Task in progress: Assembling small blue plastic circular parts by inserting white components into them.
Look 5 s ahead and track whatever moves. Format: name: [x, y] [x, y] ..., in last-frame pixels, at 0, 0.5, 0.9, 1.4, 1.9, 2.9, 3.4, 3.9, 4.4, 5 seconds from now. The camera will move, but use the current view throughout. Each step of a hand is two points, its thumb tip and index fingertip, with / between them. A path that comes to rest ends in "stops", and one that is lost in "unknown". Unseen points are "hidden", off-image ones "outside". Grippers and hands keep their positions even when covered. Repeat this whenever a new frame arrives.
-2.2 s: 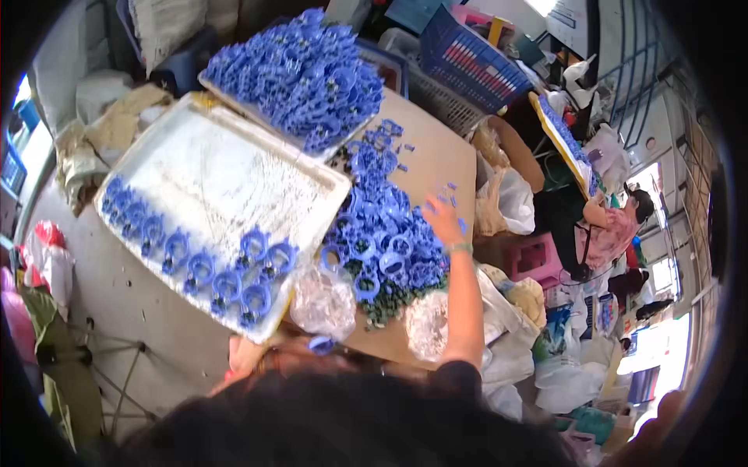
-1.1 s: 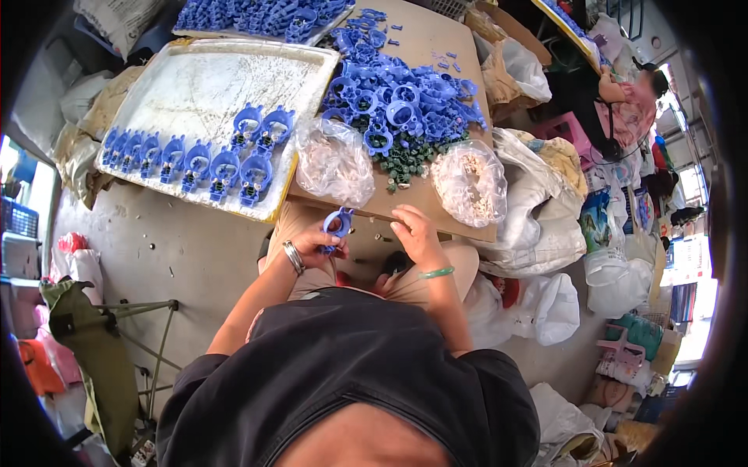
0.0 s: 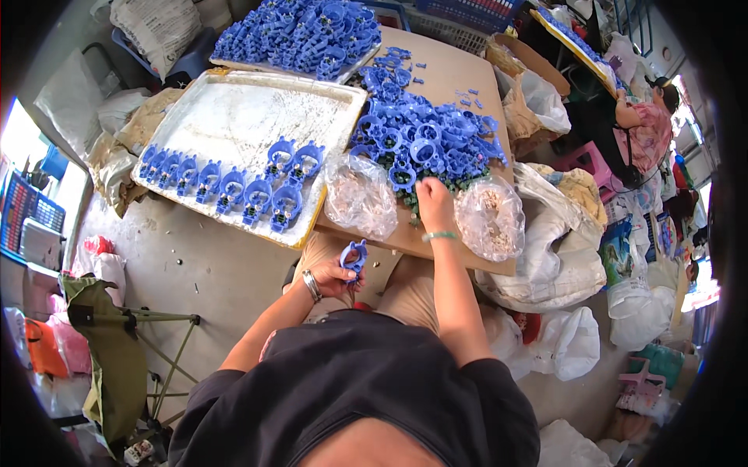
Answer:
blue plastic ring-shaped casing: [353, 259] [356, 259] [377, 267] [400, 237] [408, 243] [375, 248] [366, 264] [365, 261] [374, 266] [375, 268]
small dark green component: hidden hidden hidden hidden hidden [416, 222] [416, 220] [430, 225] [388, 253] [384, 255]
left hand: [352, 275]/[363, 261] [338, 244]/[366, 255] [357, 237]/[390, 258] [362, 224]/[387, 232] [377, 250]/[388, 232] [366, 251]/[369, 229] [351, 245]/[375, 247] [349, 240]/[374, 243] [366, 238]/[387, 252] [367, 240]/[389, 261]
right hand: [419, 185]/[424, 186] [417, 202]/[420, 196] [402, 251]/[399, 242] [423, 237]/[422, 231] [431, 242]/[431, 238] [396, 261]/[397, 265] [414, 224]/[417, 217] [437, 219]/[431, 216] [395, 251]/[394, 247] [392, 252]/[393, 248]

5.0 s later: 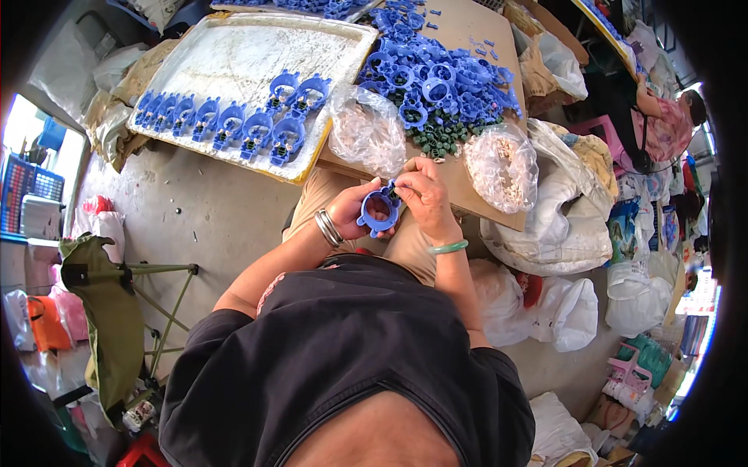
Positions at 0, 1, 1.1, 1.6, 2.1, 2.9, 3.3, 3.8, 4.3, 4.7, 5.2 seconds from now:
blue plastic ring-shaped casing: [380, 207] [393, 202] [391, 199] [386, 193] [386, 196] [390, 206] [388, 208] [387, 185] [391, 212] [384, 181] [371, 193]
small dark green component: [392, 190] [394, 185] [391, 185] [384, 190] [385, 192] [387, 195] [386, 197] [372, 173] [383, 223] [374, 215] [363, 206]
left hand: [373, 177]/[395, 200] [380, 187]/[394, 177] [382, 192]/[397, 176] [378, 199]/[385, 174] [376, 201]/[383, 178] [377, 202]/[389, 184] [380, 203]/[388, 186] [370, 188]/[378, 162] [379, 197]/[395, 208] [370, 191]/[386, 186] [354, 200]/[370, 195]
right hand: [399, 190]/[401, 185] [403, 184]/[407, 182] [399, 187]/[402, 185] [395, 189]/[399, 187] [395, 192]/[401, 189] [398, 199]/[404, 196] [397, 198]/[402, 194] [409, 192]/[415, 163] [415, 195]/[398, 184] [376, 211]/[382, 194] [369, 117]/[363, 113]

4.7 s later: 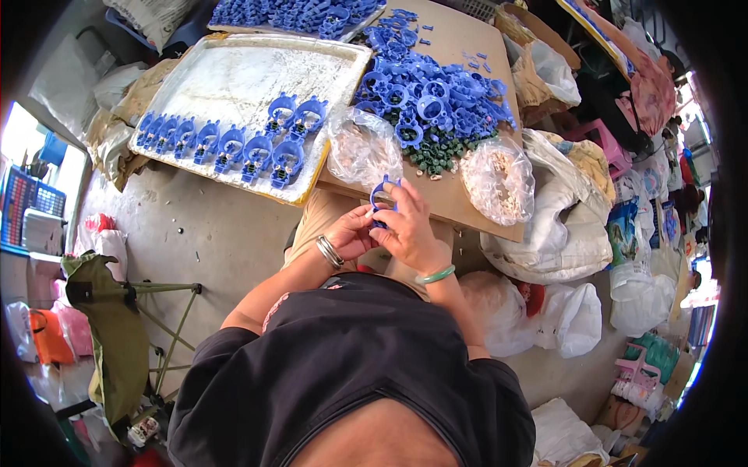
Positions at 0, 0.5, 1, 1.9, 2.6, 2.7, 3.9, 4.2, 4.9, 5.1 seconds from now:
blue plastic ring-shaped casing: [383, 201] [371, 212] [370, 216] [367, 202] [356, 207] [355, 207] [373, 220] [370, 221] [370, 223] [366, 213]
small dark green component: [375, 234] [365, 226] [364, 229] [362, 217] [353, 222] [353, 222] [370, 243] [368, 242] [365, 243] [363, 232]
small white plastic insert: hidden hidden hidden [400, 186] [364, 219] [364, 219] [364, 232] [361, 232] [361, 232] hidden
left hand: [370, 211]/[385, 206] [354, 220]/[370, 215] [354, 220]/[370, 217] [352, 209]/[366, 205] [341, 216]/[356, 212] [341, 216]/[356, 211] [361, 233]/[372, 226] [360, 234]/[372, 226] [359, 234]/[371, 227] [355, 226]/[367, 218]
right hand: [377, 230]/[382, 213] [367, 137]/[361, 134] [358, 133]/[360, 132] [404, 184]/[401, 182] [373, 217]/[371, 215] [372, 218]/[370, 216] [371, 234]/[370, 228] [372, 234]/[367, 229] [370, 233]/[365, 226] [372, 228]/[366, 219]

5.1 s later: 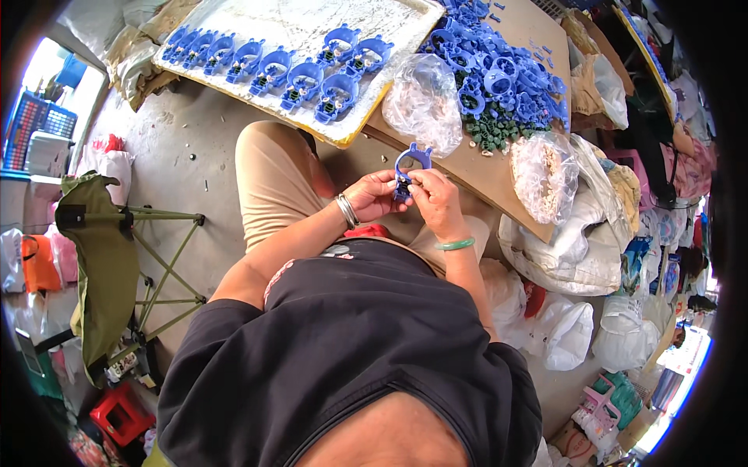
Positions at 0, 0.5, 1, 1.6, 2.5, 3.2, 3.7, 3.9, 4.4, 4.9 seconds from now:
blue plastic ring-shaped casing: [409, 170] [399, 180] [402, 180] [418, 174] [436, 192] [425, 188] [430, 173] [434, 177] stops
small dark green component: [401, 190] [392, 201] hidden hidden hidden hidden [421, 190] hidden hidden hidden
small white plastic insert: hidden hidden hidden hidden hidden [414, 191] [435, 188] [425, 189] hidden hidden
left hand: [394, 182]/[407, 177] [384, 193]/[399, 187] [386, 194]/[401, 186] [402, 187]/[414, 180] [432, 203]/[439, 197] [408, 197]/[422, 191] [413, 185]/[428, 175] [413, 187]/[429, 178] [416, 192]/[431, 183] [419, 193]/[434, 180]
right hand: [413, 188]/[409, 178] [403, 196]/[398, 189] [400, 195]/[398, 192] [415, 187]/[417, 189] [437, 200]/[440, 201] [422, 195]/[426, 198] [442, 195]/[443, 202] [436, 195]/[437, 203] stops

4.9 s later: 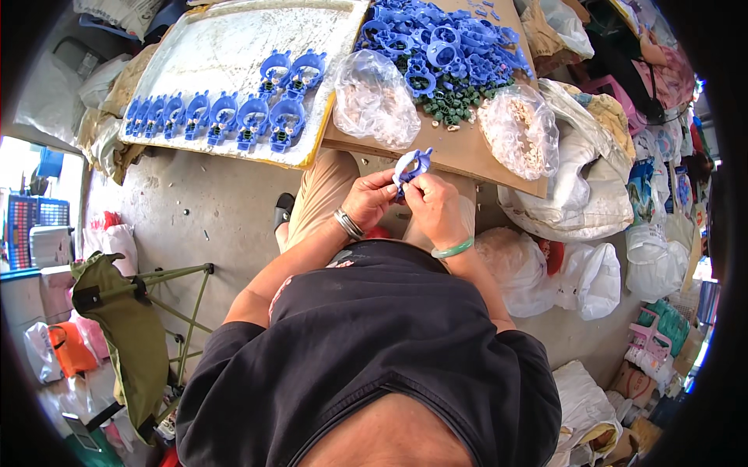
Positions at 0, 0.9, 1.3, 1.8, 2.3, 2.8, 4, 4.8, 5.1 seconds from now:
blue plastic ring-shaped casing: [409, 170] [412, 170] [400, 169] [397, 174] [391, 173] [391, 166] [398, 167] [401, 170] [405, 171]
small white plastic insert: hidden hidden hidden hidden hidden [520, 145] [404, 179] [406, 178] [410, 180]
left hand: [395, 189]/[406, 172] [398, 188]/[408, 174] [384, 183]/[399, 171] [380, 185]/[395, 176] [375, 182]/[389, 174] [375, 177]/[390, 168] [383, 183]/[394, 169] [388, 186]/[396, 169] [392, 189]/[399, 171]
right hand: [409, 186]/[416, 192] [408, 185]/[407, 188] [413, 182]/[415, 182] [422, 175]/[425, 175] [522, 144]/[521, 137] [520, 146]/[521, 136] [409, 184]/[413, 183] [411, 184]/[413, 188] [412, 183]/[414, 190]

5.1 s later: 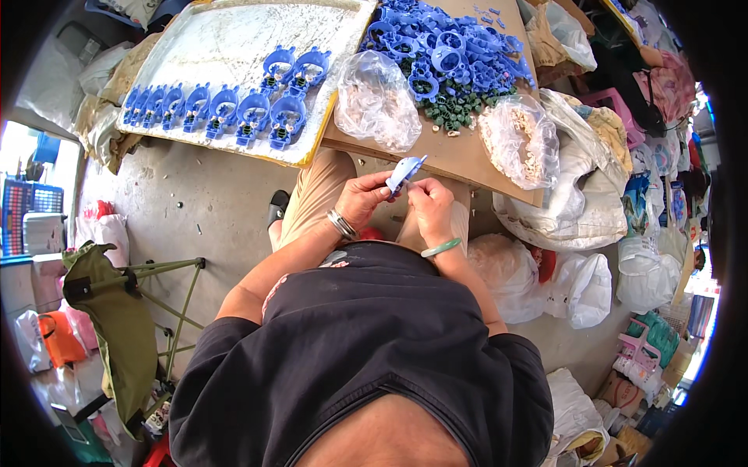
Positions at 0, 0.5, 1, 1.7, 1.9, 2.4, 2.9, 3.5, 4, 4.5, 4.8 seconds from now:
blue plastic ring-shaped casing: [403, 174] [398, 171] [398, 173] [409, 190] [415, 182] [414, 181] [405, 195] [400, 195] stops
small dark green component: hidden [391, 191] [392, 189] [396, 198] [399, 188] [396, 197] [392, 206] [389, 208] stops
left hand: [389, 191]/[397, 174] [382, 186]/[393, 173] [378, 184]/[393, 175] [385, 185]/[403, 187] [390, 191]/[391, 171] [397, 200]/[402, 186] [388, 192]/[398, 194] [383, 194]/[391, 195] [383, 197]/[386, 200] [382, 189]/[385, 192] [381, 192]/[384, 193]
right hand: [410, 187]/[411, 193] [405, 184]/[411, 190] [409, 183]/[423, 162] [435, 176]/[423, 166] [439, 172]/[429, 165] [433, 176]/[424, 175] [418, 179]/[417, 183] [412, 181]/[411, 183] [410, 184]/[408, 182] [409, 180]/[410, 173] [407, 184]/[410, 172]

